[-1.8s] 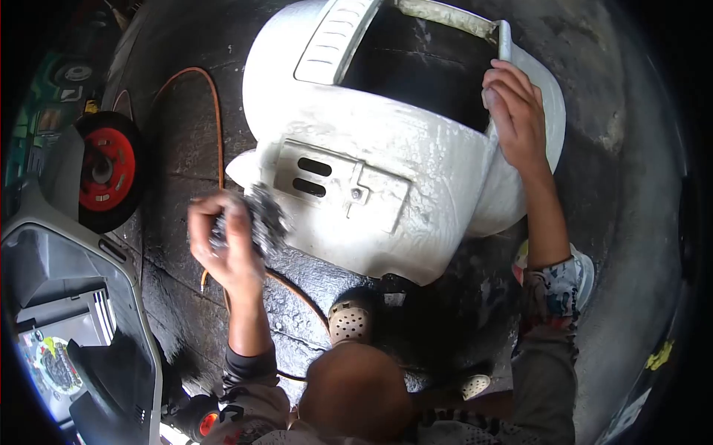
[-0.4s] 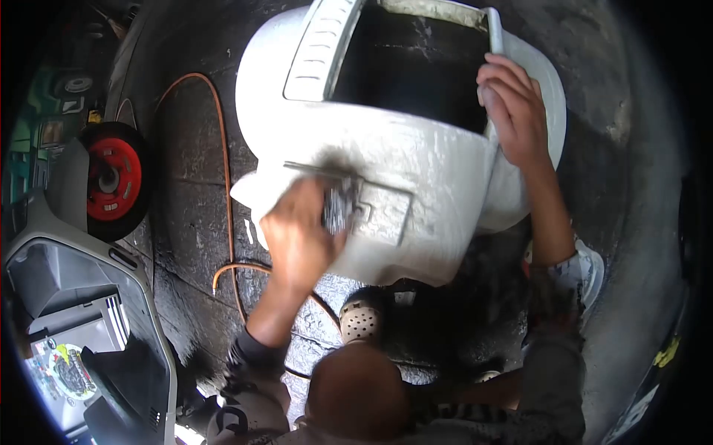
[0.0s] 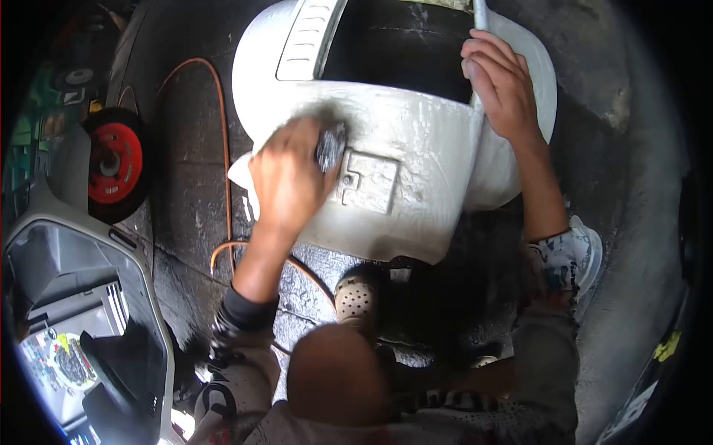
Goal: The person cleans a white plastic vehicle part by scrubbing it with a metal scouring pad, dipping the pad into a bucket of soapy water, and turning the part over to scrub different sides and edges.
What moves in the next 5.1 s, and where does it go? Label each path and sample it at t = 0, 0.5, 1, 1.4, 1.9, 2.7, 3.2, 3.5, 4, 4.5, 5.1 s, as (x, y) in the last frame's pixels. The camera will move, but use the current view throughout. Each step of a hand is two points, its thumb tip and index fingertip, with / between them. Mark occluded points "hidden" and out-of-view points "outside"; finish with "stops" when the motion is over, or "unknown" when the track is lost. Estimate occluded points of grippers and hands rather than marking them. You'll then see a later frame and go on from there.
metal scouring pad: (324, 148) (320, 141) (256, 203) (273, 144) (275, 173) (284, 163) (412, 138) (466, 140) (298, 127) (277, 131) (341, 150)
white plastic vehicle body part: (385, 127) (387, 124) (385, 120) (382, 120) (382, 122) (388, 129) (361, 125) (361, 125) (341, 119) stops
left hand: (325, 172)/(318, 154) (324, 159)/(317, 138) (246, 191)/(227, 174) (275, 140)/(261, 136) (277, 151)/(266, 145) (291, 178)/(280, 157) (413, 178)/(384, 105) (314, 150)/(256, 101) (321, 204)/(257, 108) (329, 211)/(230, 114) (330, 203)/(235, 111)
right hand: (471, 67)/(470, 62) (472, 67)/(470, 59) (473, 67)/(470, 62) (477, 66)/(472, 66) (480, 66)/(471, 59) (480, 68)/(476, 65) (465, 167)/(454, 108) (454, 165)/(465, 115) (325, 129)/(302, 121) (311, 140)/(283, 130) (347, 153)/(336, 145)

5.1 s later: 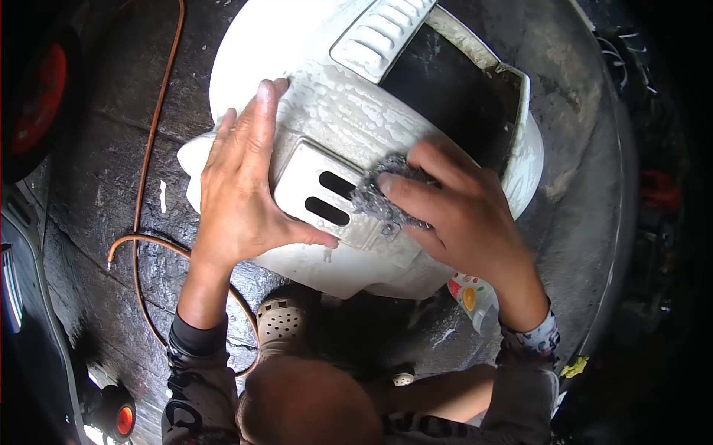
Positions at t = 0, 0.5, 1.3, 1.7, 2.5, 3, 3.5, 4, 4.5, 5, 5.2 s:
metal scouring pad: (390, 195) (384, 196) (409, 185) (445, 236) (423, 235) (420, 241) (421, 225) (456, 242) (442, 196) (465, 203) (420, 279)
white plastic vehicle body part: (365, 139) (371, 141) (385, 147) (388, 149) (374, 154) (369, 156) (373, 151) (380, 148) (378, 147) (400, 153) (394, 152)
left hand: (326, 240)/(259, 73) (331, 239)/(267, 72) (334, 239)/(310, 136) (340, 245)/(331, 154) (354, 253)/(348, 161) (352, 250)/(349, 162) (352, 249)/(348, 161) (355, 252)/(345, 159) (358, 256)/(351, 166) (411, 186)/(443, 112) (458, 158)/(434, 111)
right hand: (395, 200)/(389, 188) (397, 202)/(387, 190) (409, 205)/(411, 173) (430, 256)/(443, 231) (410, 251)/(419, 216) (416, 250)/(421, 214) (418, 248)/(424, 219) (446, 238)/(454, 216) (446, 200)/(435, 175) (447, 227)/(466, 201) (411, 280)/(432, 264)

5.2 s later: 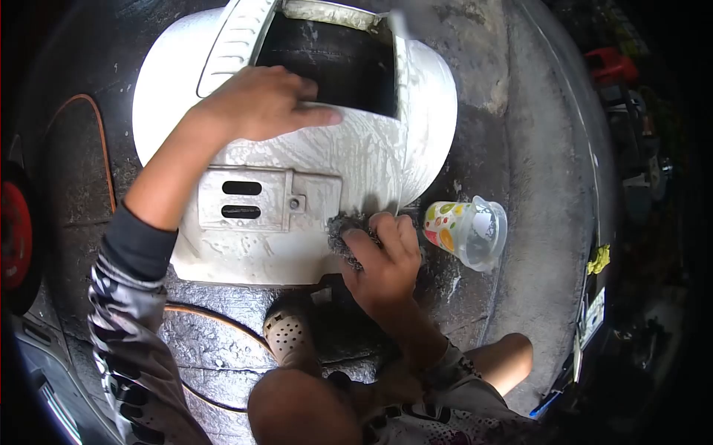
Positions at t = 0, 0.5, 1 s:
metal scouring pad: (351, 238) (355, 195) (354, 173)
left hand: (329, 118)/(301, 92) (345, 124)/(307, 101) (350, 113)/(298, 107)
right hand: (347, 243)/(351, 219) (352, 211)/(347, 191) (342, 185)/(350, 160)

